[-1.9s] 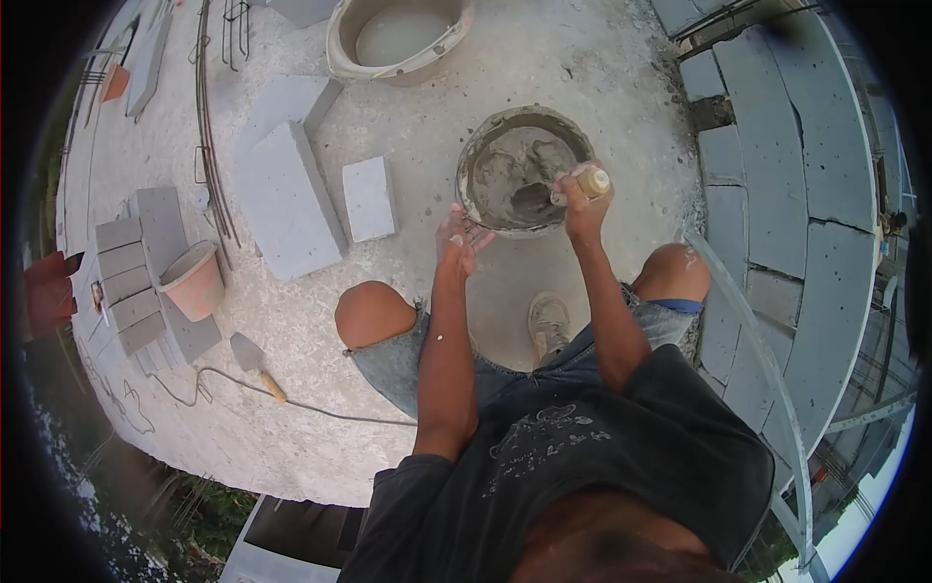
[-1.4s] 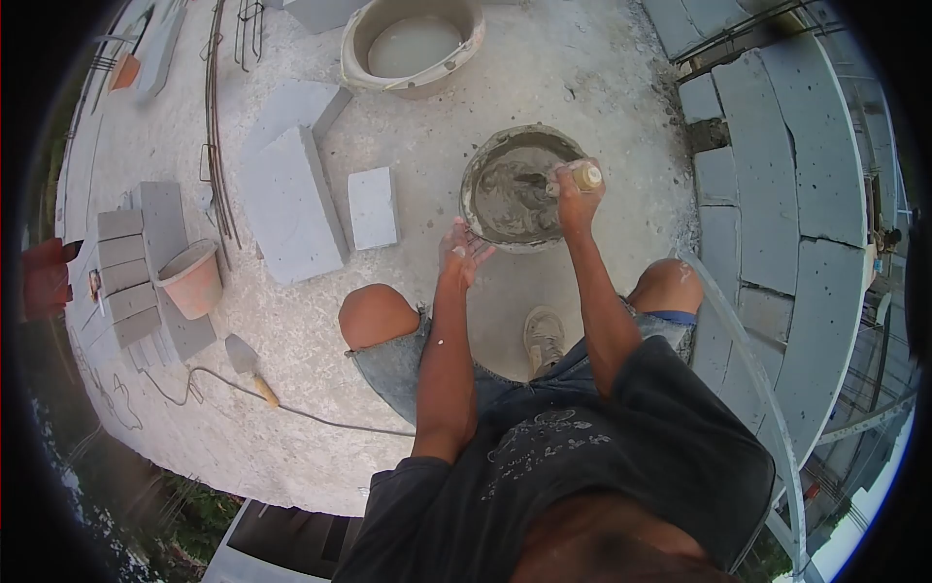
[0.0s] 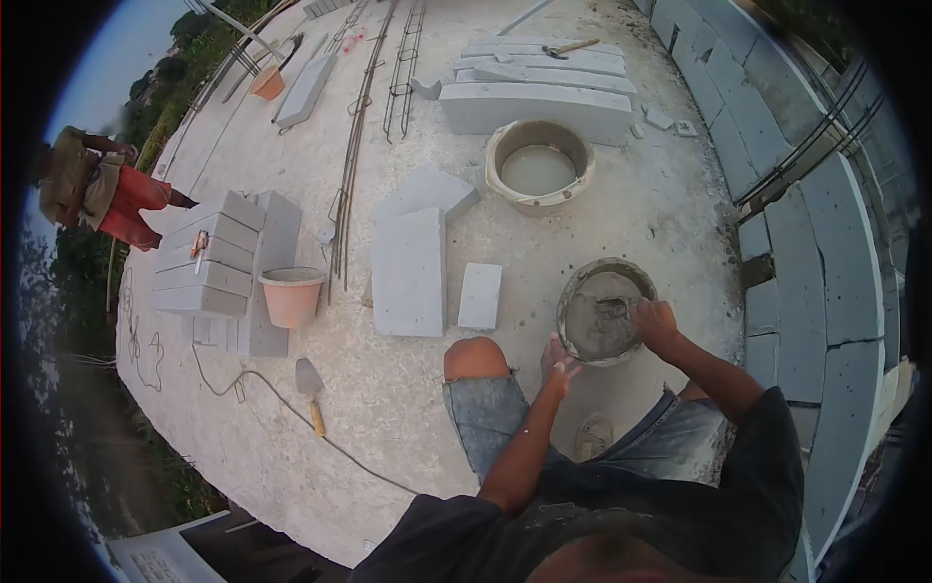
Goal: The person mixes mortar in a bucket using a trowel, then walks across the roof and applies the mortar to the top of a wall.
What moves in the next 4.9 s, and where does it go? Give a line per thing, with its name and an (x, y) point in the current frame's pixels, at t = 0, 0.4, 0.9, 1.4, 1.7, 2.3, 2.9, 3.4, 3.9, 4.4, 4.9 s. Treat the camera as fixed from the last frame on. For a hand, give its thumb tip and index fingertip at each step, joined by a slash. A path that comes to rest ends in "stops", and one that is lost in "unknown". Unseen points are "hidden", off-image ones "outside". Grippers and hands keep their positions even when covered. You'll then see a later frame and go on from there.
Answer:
mortar-covered trowel with wooden handle: (629, 309) (640, 295) (619, 342) (598, 338) (612, 322) (631, 304) (610, 333) (629, 312) (608, 337) (641, 323) (614, 339)
right hand: (640, 320)/(638, 313) (664, 313)/(661, 308) (621, 351)/(626, 360) (603, 335)/(599, 342) (642, 325)/(622, 332) (643, 326)/(641, 307) (627, 333)/(618, 339) (640, 339)/(642, 315) (618, 333)/(611, 340) (658, 345)/(661, 327) (619, 339)/(615, 347)

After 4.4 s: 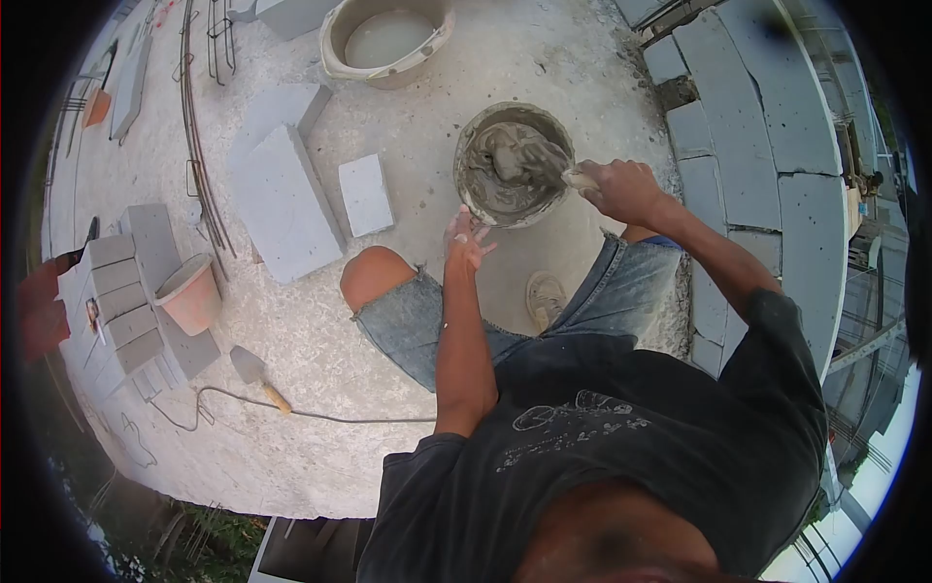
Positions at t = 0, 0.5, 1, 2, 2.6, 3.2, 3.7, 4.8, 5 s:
mortar-covered trowel with wooden handle: (559, 171) (531, 195) (564, 157) (602, 198) (571, 169) (565, 100) (544, 135) (501, 165) (528, 163)
left hand: (464, 205)/(470, 209) (464, 204)/(469, 207) (458, 197)/(465, 204) (440, 174)/(444, 182) stops
right hand: (589, 192)/(586, 170) (537, 193)/(535, 203) (607, 178)/(592, 149) (640, 238)/(634, 217) (611, 184)/(599, 177) (612, 113)/(594, 100) (574, 146)/(573, 143) (526, 153)/(514, 164) (565, 156)/(552, 171)

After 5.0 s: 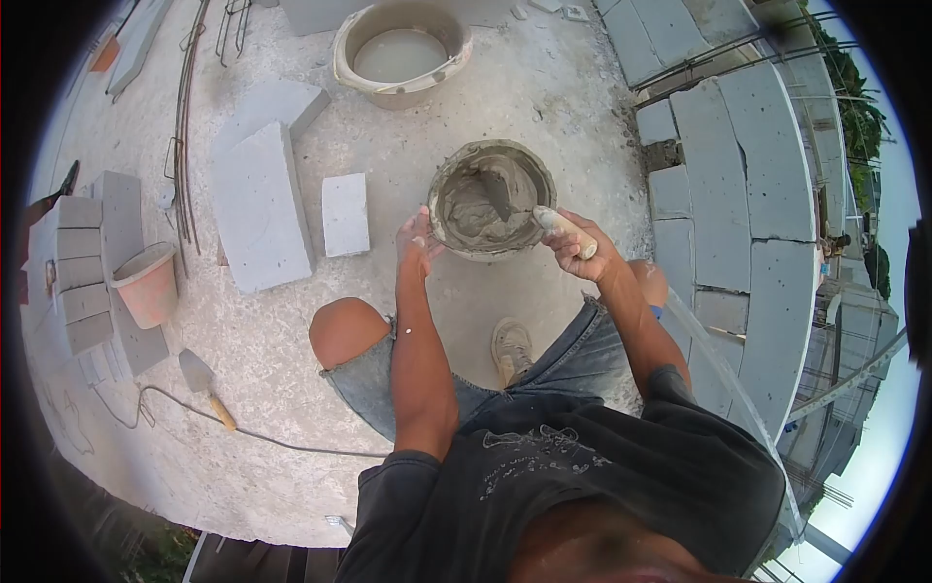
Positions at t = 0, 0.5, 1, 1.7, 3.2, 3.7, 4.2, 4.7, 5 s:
mortar-covered trowel with wooden handle: (524, 208) (530, 190) (485, 236) (548, 224) (526, 200) (504, 213) (554, 185) (551, 224) (577, 254)
right hand: (562, 207)/(548, 220) (546, 208)/(549, 185) (485, 224)/(485, 233) (571, 227)/(570, 239) (554, 215)/(549, 212) (527, 227)/(520, 223) (618, 209)/(595, 190) (586, 265)/(582, 234) (613, 301)/(609, 280)

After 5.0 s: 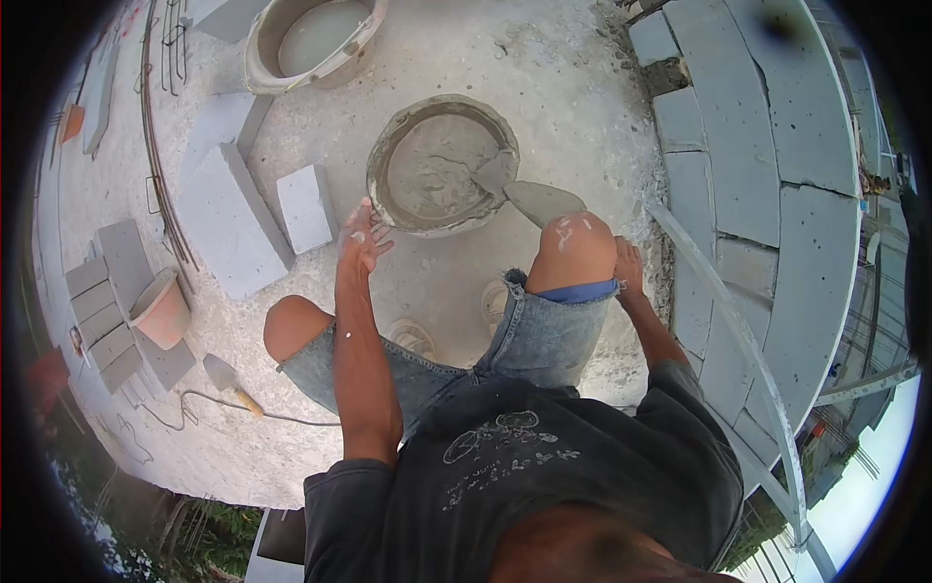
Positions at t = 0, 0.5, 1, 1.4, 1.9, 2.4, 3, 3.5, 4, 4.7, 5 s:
mortar-covered trowel with wooden handle: (559, 208) (504, 161) (510, 168) (586, 212) (612, 168) (524, 247) (514, 237) (463, 168) (534, 140) (462, 140) (433, 205)
right hand: (608, 260)/(600, 236) (553, 191)/(552, 182) (557, 194)/(556, 181) (631, 262)/(631, 250) (630, 204)/(627, 187) (508, 293)/(529, 264) (485, 287)/(515, 257) (469, 227)/(478, 181) (584, 176)/(565, 148) (490, 158)/(491, 150) (440, 217)/(452, 218)

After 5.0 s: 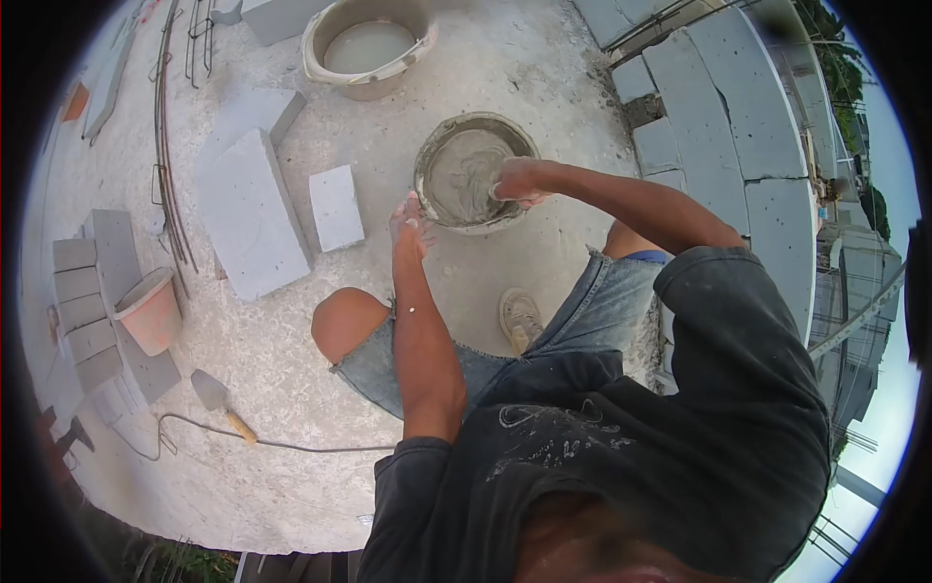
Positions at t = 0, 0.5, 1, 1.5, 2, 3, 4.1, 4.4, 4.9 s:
mortar-covered trowel with wooden handle: (494, 191) (521, 162) (498, 168) (516, 132) (516, 156) (513, 154) (499, 159) (497, 127) (482, 157)
right hand: (501, 201)/(509, 203) (553, 163)/(552, 154) (518, 173)/(516, 156) (527, 102)/(535, 109) (521, 147)/(533, 148) (527, 130)/(536, 134) (498, 129)/(508, 134) (498, 102)/(508, 107) (474, 123)/(484, 126)

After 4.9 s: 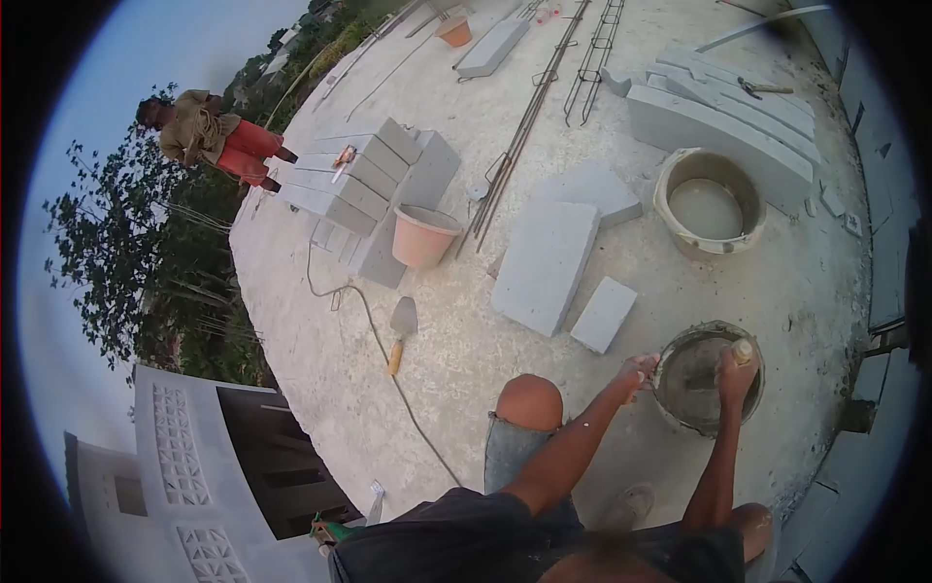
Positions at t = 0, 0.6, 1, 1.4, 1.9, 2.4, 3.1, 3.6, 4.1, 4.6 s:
mortar-covered trowel with wooden handle: (719, 372) (732, 381) (737, 392) (754, 391) (753, 374) (738, 391) (739, 380) (739, 366) (753, 399) (739, 373)
right hand: (734, 341)/(739, 349) (751, 349)/(753, 360) (752, 374)/(756, 383) (771, 374)/(774, 382) (778, 357)/(779, 366) (753, 376)/(756, 384) (753, 372)/(756, 380) (759, 341)/(762, 350) (775, 387)/(778, 398) (739, 361)/(745, 369)

